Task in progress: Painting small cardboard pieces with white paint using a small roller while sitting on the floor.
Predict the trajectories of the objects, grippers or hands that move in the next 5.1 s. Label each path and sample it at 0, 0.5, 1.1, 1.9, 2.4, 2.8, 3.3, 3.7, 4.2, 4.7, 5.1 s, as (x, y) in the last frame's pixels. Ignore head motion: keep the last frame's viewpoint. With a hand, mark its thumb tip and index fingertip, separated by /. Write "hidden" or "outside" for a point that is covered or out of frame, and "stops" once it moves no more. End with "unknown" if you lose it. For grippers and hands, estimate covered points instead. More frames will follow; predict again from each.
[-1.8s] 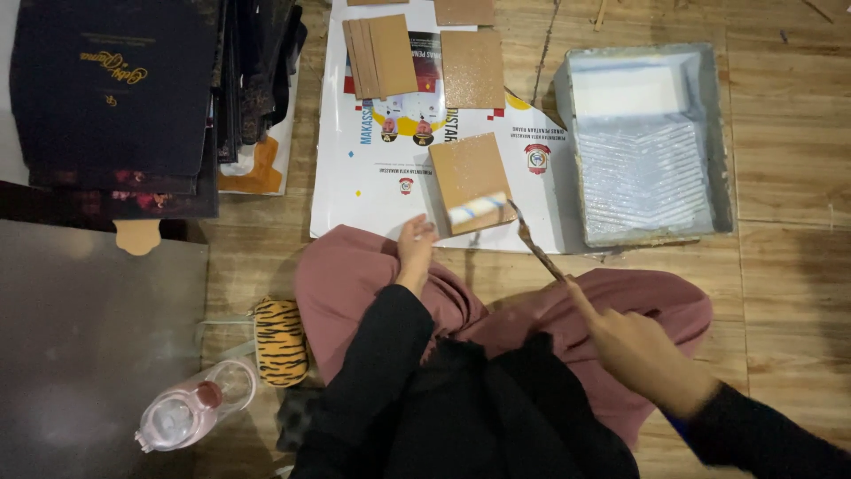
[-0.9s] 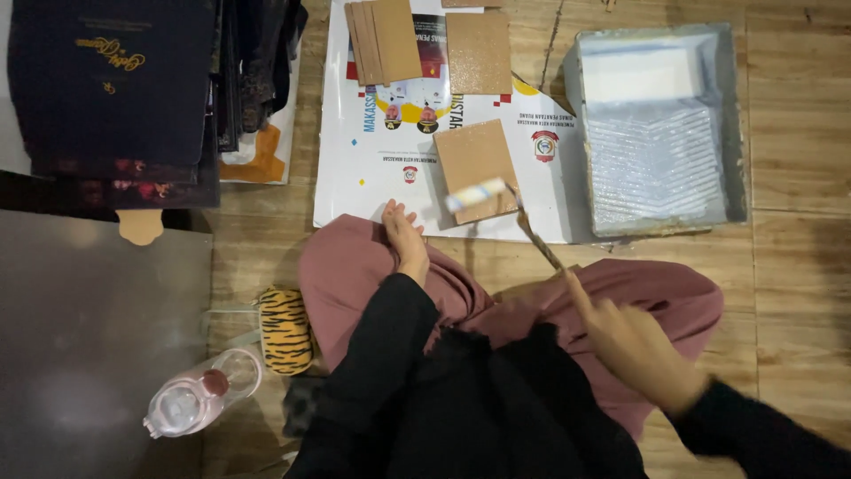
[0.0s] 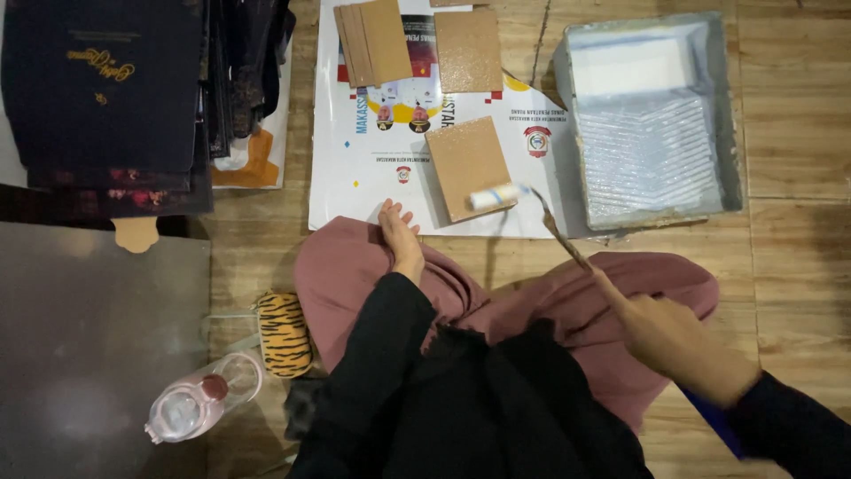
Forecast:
small paint roller with blue handle: (580, 258) (565, 216) (708, 180) (683, 205) stops
left hand: (392, 213)/(391, 199) (392, 209)/(391, 197) (407, 207)/(410, 195) (434, 211)/(434, 193) (435, 211)/(434, 193) (438, 210)/(438, 191) (437, 208)/(435, 190) (436, 208)/(435, 191) (439, 210)/(438, 193) (434, 205)/(433, 199) (438, 205)/(438, 202)
right hand: (632, 322)/(601, 264) (593, 268)/(577, 213) (755, 253)/(751, 199) (566, 195)/(569, 174) (516, 192)/(510, 187) stops

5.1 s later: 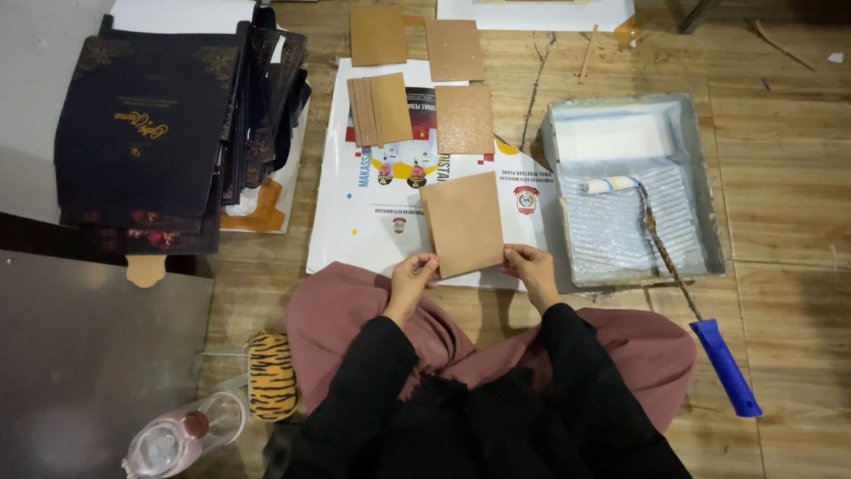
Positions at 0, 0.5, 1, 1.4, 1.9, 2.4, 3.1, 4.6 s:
brown cardboard piece: (464, 224) (462, 221) (504, 162) (530, 8) (514, 47) stops
left hand: (435, 261)/(435, 258) (429, 259)/(430, 256) (422, 246)/(429, 243) (416, 243)/(429, 237) (425, 257)/(425, 250) (439, 272)/(430, 250) (453, 266)/(432, 244) (449, 282)/(435, 254)
right hand: (507, 252)/(505, 249) (507, 255)/(505, 250) (549, 208)/(545, 202) (599, 75)/(601, 67) (522, 255)/(517, 246) (503, 273)/(499, 250) (489, 259)/(496, 243) (697, 321)/(716, 315)

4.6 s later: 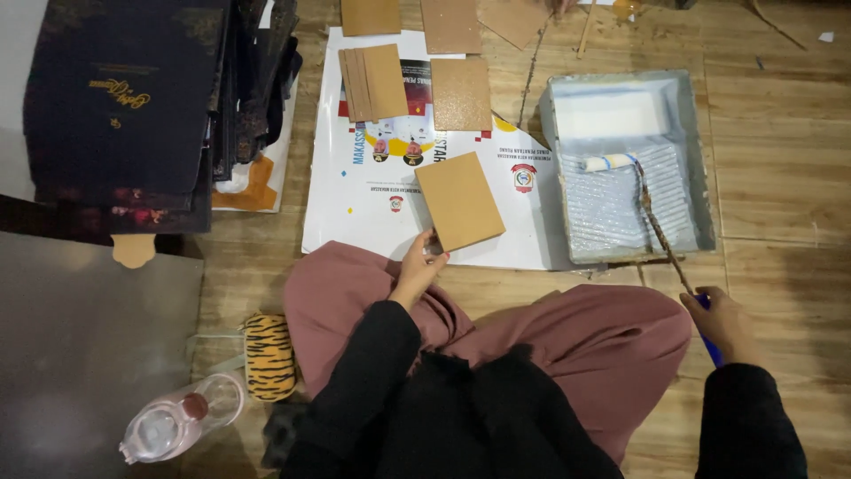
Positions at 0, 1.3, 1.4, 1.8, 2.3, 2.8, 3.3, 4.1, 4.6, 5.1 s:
small paint roller with blue handle: (668, 247) (563, 286) (556, 282) (534, 228) (555, 271) (562, 285) (530, 228) (520, 252) (515, 242) (545, 307)
left hand: (444, 258)/(430, 230) (449, 254)/(435, 236) (450, 252)/(435, 237) (448, 253)/(437, 237) (449, 253)/(438, 239) (448, 251)/(437, 240) (449, 250)/(440, 244) (431, 248)/(427, 238) (395, 236)/(386, 227) (393, 237)/(386, 226)
right hand: (684, 297)/(701, 292) (601, 336)/(581, 287) (589, 329)/(566, 283) (548, 261)/(534, 225) (588, 319)/(563, 269) (596, 335)/(573, 287) (551, 264)/(533, 226) (548, 300)/(526, 252) (538, 278)/(520, 241) (594, 365)/(561, 311)

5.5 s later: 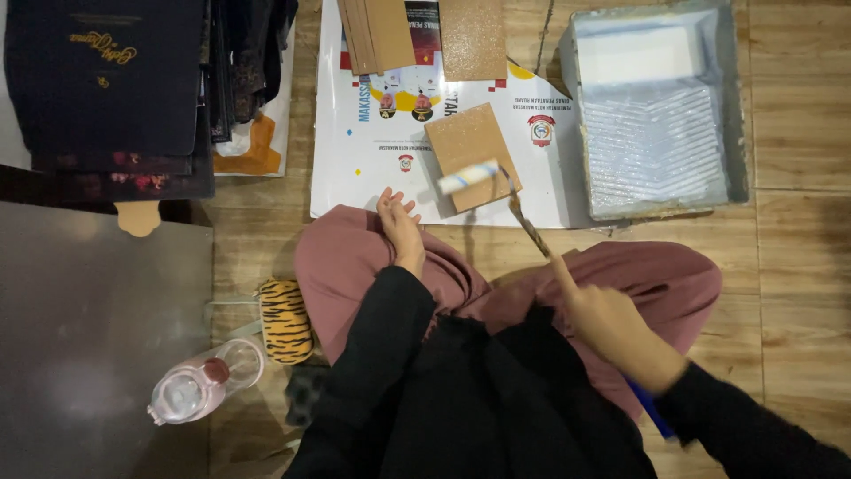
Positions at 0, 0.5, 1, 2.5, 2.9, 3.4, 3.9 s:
small paint roller with blue handle: (547, 253) (600, 257) (555, 161) (571, 188) (588, 220) (590, 235) (546, 171)
left hand: (396, 200)/(388, 188) (443, 208)/(439, 194) (451, 212)/(448, 199) (454, 212)/(446, 204) (450, 214)/(446, 205) (449, 214)/(445, 205) (430, 204)/(432, 200)
right hand: (580, 309)/(553, 255) (646, 316)/(620, 261) (579, 200)/(562, 160) (603, 231)/(580, 190) (624, 266)/(602, 215) (625, 281)/(601, 236) (573, 214)/(552, 170)

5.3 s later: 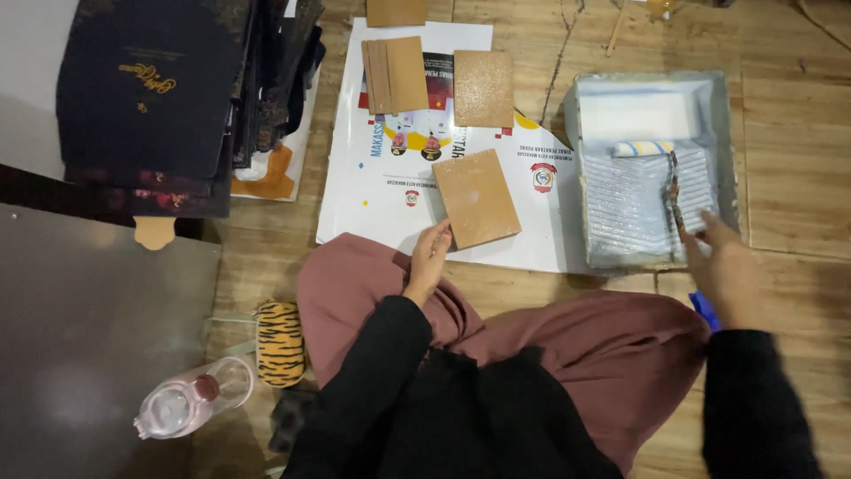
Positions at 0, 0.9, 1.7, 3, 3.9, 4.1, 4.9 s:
right hand: (681, 244)/(696, 215) (521, 230)/(516, 224) (528, 224)/(522, 218) (513, 245)/(517, 234) (522, 239)/(527, 219) (526, 236)/(522, 220) (520, 235)/(518, 229)

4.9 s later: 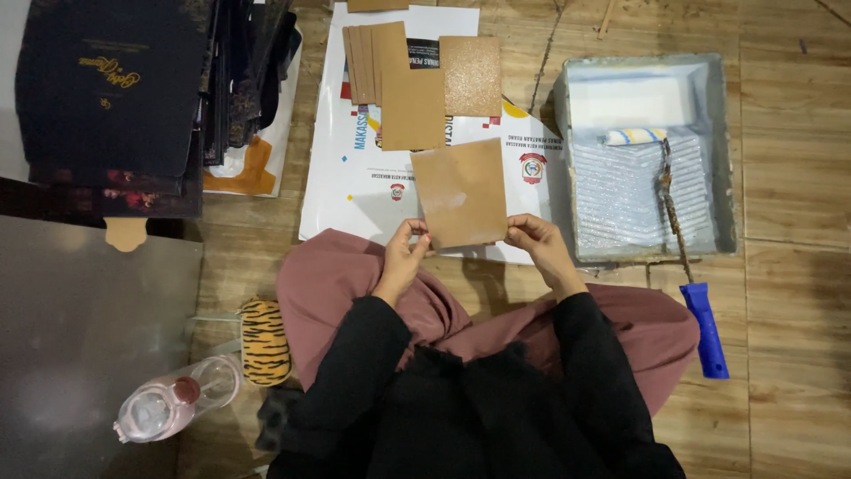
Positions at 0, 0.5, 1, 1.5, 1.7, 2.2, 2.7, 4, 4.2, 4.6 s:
brown cardboard piece: (460, 193) (473, 157) outside outside stops
stack of brown cardboard pieces: (464, 193) (464, 193) (464, 193) (464, 193) (464, 193) (464, 193) (468, 185) (468, 151) stops
brown cardboard piece: (414, 109) (414, 109) (414, 109) (420, 103) (414, 100) (462, 133) (468, 184) (469, 156) stops
thin cardboard strip: hidden hidden hidden hidden hidden (357, 46) (357, 46) (354, 47) (365, 44) (383, 48)
left hand: (426, 236)/(426, 228) (429, 203)/(432, 193) (401, 139)/(394, 130) (388, 132)/(382, 127) (391, 135)/(386, 128) (426, 182)/(423, 168) (475, 233)/(449, 198) (337, 87)/(342, 92) (365, 85)/(361, 86) (388, 96)/(391, 101)
right hand: (507, 232)/(505, 225) (525, 200)/(523, 190) (618, 4)/outside (461, 125)/(460, 125) (452, 119)/(453, 118) (506, 171)/(507, 166) (507, 211)/(511, 191) (484, 145)/(475, 136) (482, 146)/(474, 137) (474, 128)/(467, 121)

